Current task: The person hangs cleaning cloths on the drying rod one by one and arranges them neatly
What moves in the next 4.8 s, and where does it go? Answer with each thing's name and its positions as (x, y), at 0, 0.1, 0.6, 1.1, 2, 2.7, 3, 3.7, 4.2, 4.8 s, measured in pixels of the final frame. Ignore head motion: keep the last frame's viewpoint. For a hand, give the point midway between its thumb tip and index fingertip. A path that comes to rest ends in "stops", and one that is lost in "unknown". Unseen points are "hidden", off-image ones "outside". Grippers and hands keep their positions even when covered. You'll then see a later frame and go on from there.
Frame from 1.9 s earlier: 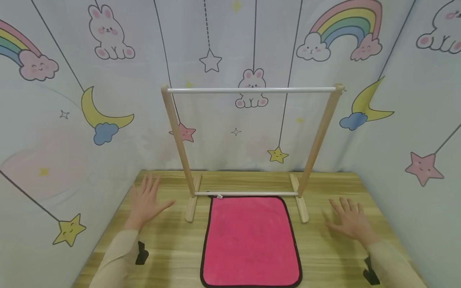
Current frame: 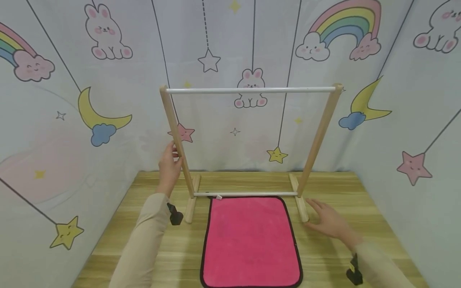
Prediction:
right hand: (300, 210) (298, 210) (287, 208) (273, 210) (263, 216) (259, 221) (258, 221) (257, 223) (257, 221) (253, 209)

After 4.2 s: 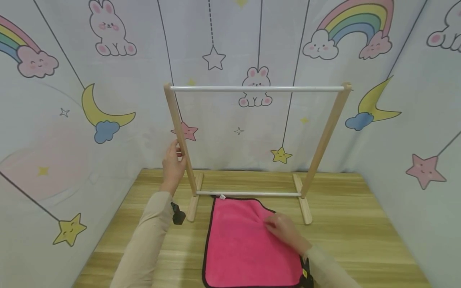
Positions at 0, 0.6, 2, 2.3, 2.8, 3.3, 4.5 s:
pink cleaning cloth with black trim: (251, 242) (251, 239) (259, 186) (259, 167) (262, 141) (267, 112) (272, 116)
right hand: (260, 222) (256, 210) (257, 163) (258, 140) (263, 110) (275, 75) (277, 86)

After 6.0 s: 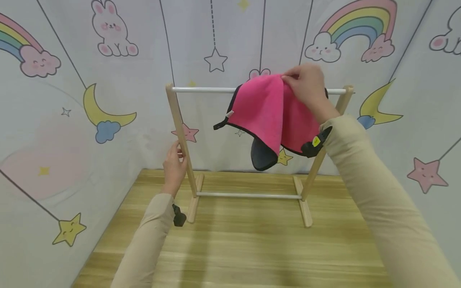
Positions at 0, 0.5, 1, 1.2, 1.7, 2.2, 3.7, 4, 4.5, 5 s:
left hand: (181, 148) (181, 149) (181, 149) (181, 149) (180, 148) (181, 148) (181, 148) (181, 148) (195, 136) (217, 132)
right hand: (276, 77) (266, 91) (258, 90) (259, 87) (263, 80) (249, 91) (248, 89) (249, 80) (248, 88) (248, 87)

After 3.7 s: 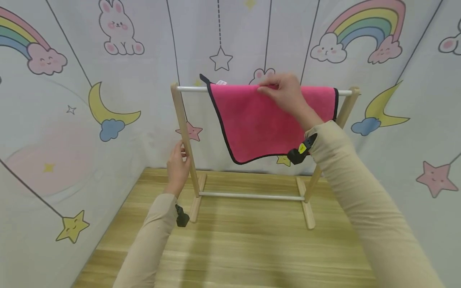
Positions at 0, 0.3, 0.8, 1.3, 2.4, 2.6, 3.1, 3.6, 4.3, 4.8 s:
left hand: (184, 147) (184, 147) (199, 135) (221, 132) (217, 120) (216, 118) (216, 119) (215, 120) (208, 108) (207, 98)
right hand: (253, 89) (254, 80) (253, 87) (253, 87) (282, 90) (299, 87) (324, 118) (320, 125) (326, 111) (328, 99)

